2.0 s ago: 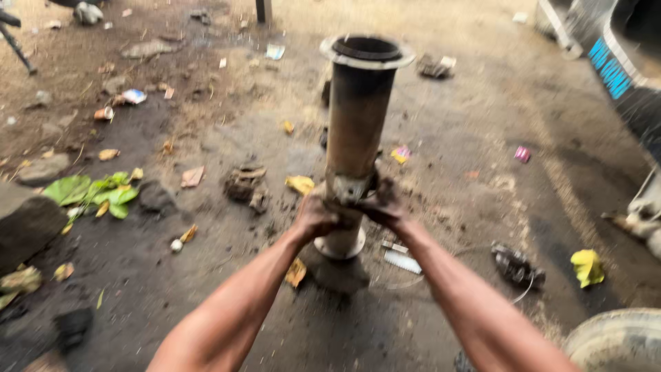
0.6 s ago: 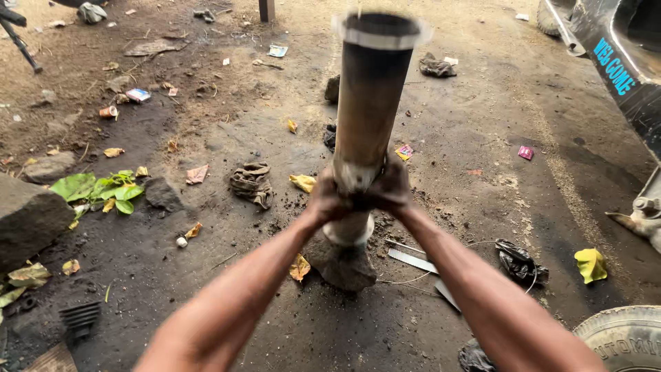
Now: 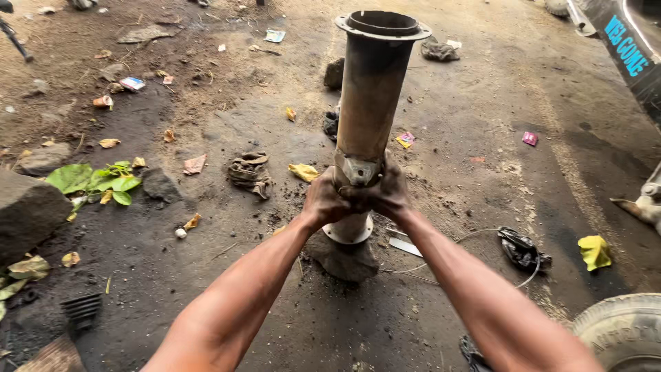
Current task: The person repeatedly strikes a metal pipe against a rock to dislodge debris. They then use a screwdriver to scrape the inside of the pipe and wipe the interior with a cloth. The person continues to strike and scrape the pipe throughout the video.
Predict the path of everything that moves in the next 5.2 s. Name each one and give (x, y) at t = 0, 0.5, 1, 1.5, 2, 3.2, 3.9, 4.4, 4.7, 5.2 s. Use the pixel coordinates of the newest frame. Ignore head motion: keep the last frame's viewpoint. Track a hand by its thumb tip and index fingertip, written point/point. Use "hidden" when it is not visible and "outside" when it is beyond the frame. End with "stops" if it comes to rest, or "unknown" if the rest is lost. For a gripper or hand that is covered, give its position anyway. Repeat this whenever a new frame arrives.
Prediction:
flanged metal pipe: (365, 134) (373, 83) (358, 131) (299, 108) (203, 115) (254, 178) (251, 168) (265, 173) (269, 173) (301, 172)
flat steel blade: (405, 247) (405, 247) (405, 247) (405, 247) (409, 246) (346, 234) (364, 203) (358, 186) (363, 199) (362, 221)
left hand: (363, 203)/(356, 179) (360, 146)/(369, 126) (352, 203)/(340, 197) (319, 181)/(306, 166) (275, 181)/(266, 163) (258, 158)/(275, 167) (243, 133)/(258, 139) (271, 147)/(284, 163) (298, 155)/(297, 176) (340, 186)/(290, 188)
right hand: (344, 193)/(363, 160) (355, 138)/(381, 97) (337, 195)/(361, 158) (420, 251)/(422, 237) (414, 262)/(417, 247) (361, 236)/(356, 232) (368, 215)/(367, 217) (367, 203)/(368, 199) (372, 215)/(370, 205) (352, 226)/(347, 224)

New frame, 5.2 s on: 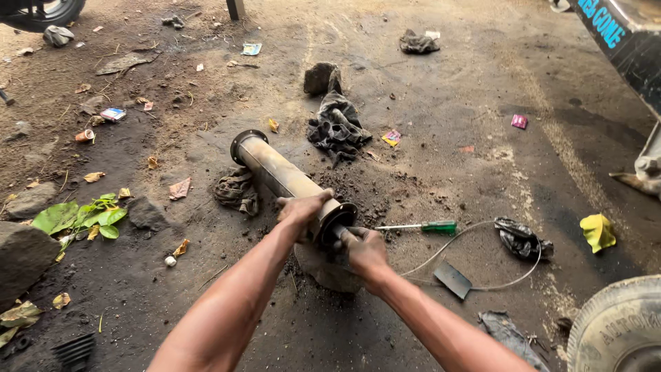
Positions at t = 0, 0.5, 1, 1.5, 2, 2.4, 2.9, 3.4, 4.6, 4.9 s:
left hand: (330, 194)/(280, 202) (326, 193)/(296, 213) (328, 194)/(298, 213) (327, 195)/(299, 218) (328, 194)/(308, 221) (326, 196)/(297, 221) (325, 196)/(275, 210) (325, 196)/(304, 224) (326, 195)/(273, 209) (326, 194)/(273, 209)
right hand: (345, 234)/(341, 232) (332, 238)/(339, 223) (340, 229)/(337, 226) (344, 239)/(338, 221) (349, 233)/(352, 227) (345, 231)/(347, 228) (336, 249)/(330, 237) (344, 234)/(345, 234) (335, 235)/(338, 233) (346, 225)/(344, 224)

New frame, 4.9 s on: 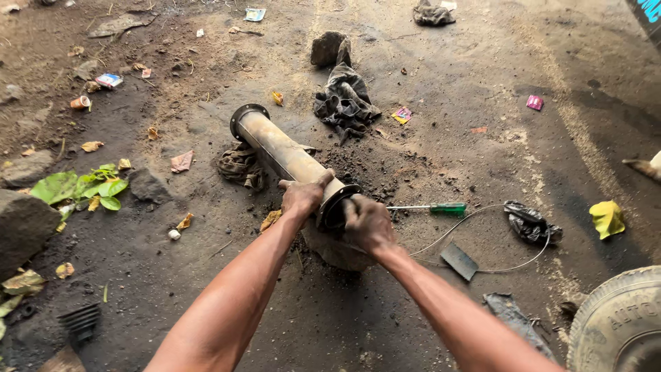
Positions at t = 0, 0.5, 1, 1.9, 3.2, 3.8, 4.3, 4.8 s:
left hand: (332, 172)/(276, 186) (327, 175)/(273, 187) (333, 168)/(276, 185) (329, 171)/(276, 185) (328, 171)/(277, 187) (321, 172)/(298, 201) (313, 178)/(283, 197) (330, 179)/(297, 199)
right hand: (351, 204)/(349, 203) (346, 206)/(341, 217) (345, 202)/(351, 211) (345, 210)/(337, 217) (340, 216)/(340, 220) (324, 224)/(318, 228) (341, 215)/(338, 218) (333, 216)/(329, 218)

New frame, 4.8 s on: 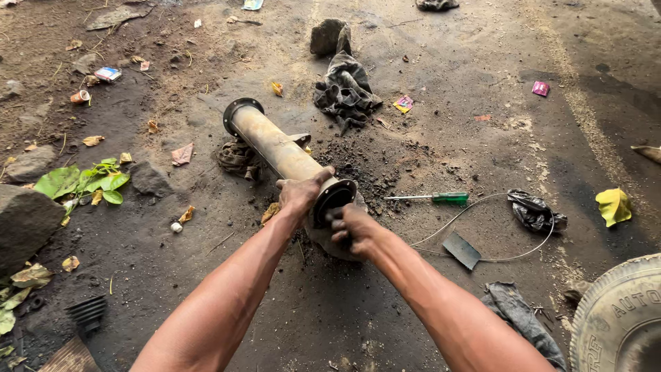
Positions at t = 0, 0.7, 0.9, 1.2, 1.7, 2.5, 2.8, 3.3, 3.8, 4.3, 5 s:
flanged metal pipe: (285, 157) (284, 153) (287, 149) (288, 148) (287, 152) (286, 155) (286, 157) (286, 158) (287, 159) (287, 160) (302, 72)
left hand: (331, 170)/(298, 190) (335, 166)/(284, 182) (339, 165)/(291, 178) (342, 163)/(295, 177) (336, 167)/(302, 187) (331, 170)/(280, 184) (334, 171)/(293, 192) (332, 171)/(286, 185) (330, 171)/(297, 193) (312, 164)/(304, 187) (329, 120)/(318, 112)
right hand: (335, 207)/(331, 209) (344, 191)/(351, 190) (347, 188)/(349, 184) (363, 185)/(368, 189) (349, 197)/(350, 212) (333, 207)/(327, 212) (342, 203)/(334, 215) (349, 215)/(352, 228) (396, 207)/(381, 204) (327, 172)/(336, 180) (319, 152)/(325, 93)

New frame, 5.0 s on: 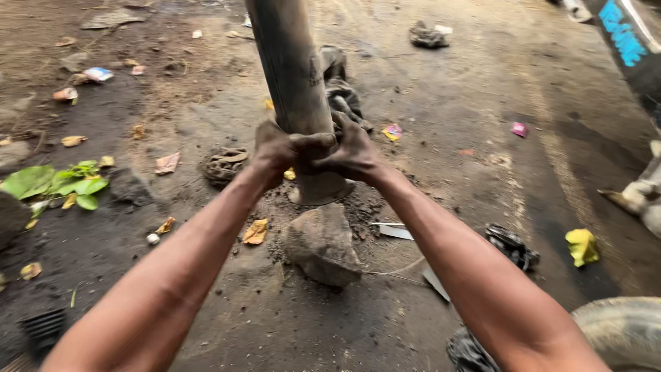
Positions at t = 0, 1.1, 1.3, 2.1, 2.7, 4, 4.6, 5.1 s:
flanged metal pipe: (297, 93) (342, 124) (339, 122) (339, 120) (303, 160) (267, 178) (273, 190) (289, 186)
left hand: (320, 142)/(310, 132) (339, 213)/(326, 196) (336, 206)/(323, 185) (330, 200)/(322, 188) (297, 128)/(321, 136) (270, 145)/(280, 148) (273, 159)/(291, 172) (292, 161)/(295, 183)
right hand: (308, 172)/(319, 115) (332, 227)/(345, 176) (324, 203)/(349, 147) (313, 195)/(336, 167) (343, 130)/(324, 152) (300, 158)/(308, 174) (316, 188)/(330, 190) (437, 233)/(420, 220)

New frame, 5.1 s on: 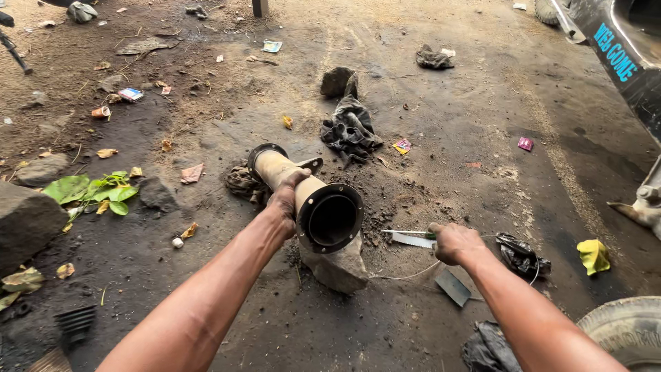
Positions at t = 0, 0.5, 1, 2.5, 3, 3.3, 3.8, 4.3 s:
flanged metal pipe: (305, 194) (290, 185) (292, 178) (288, 175) (275, 185) (270, 188) (262, 192) (265, 184)
green-handled screwdriver: (421, 234) (422, 234) (424, 177) (334, 202) hidden hidden hidden hidden
left hand: (308, 171)/(310, 193) (296, 163)/(300, 185) (298, 157)/(297, 181) (283, 160)/(305, 167) (275, 178)/(295, 173) (270, 180)/(291, 183) (266, 185)/(277, 185) (279, 176)/(297, 179)
right hand: (447, 242)/(430, 230) (443, 238)/(433, 228) (440, 190)/(437, 186) (330, 202)/(324, 207) (322, 219)/(322, 226) (323, 217)/(322, 214) (308, 224)/(308, 230) (324, 217)/(327, 211)

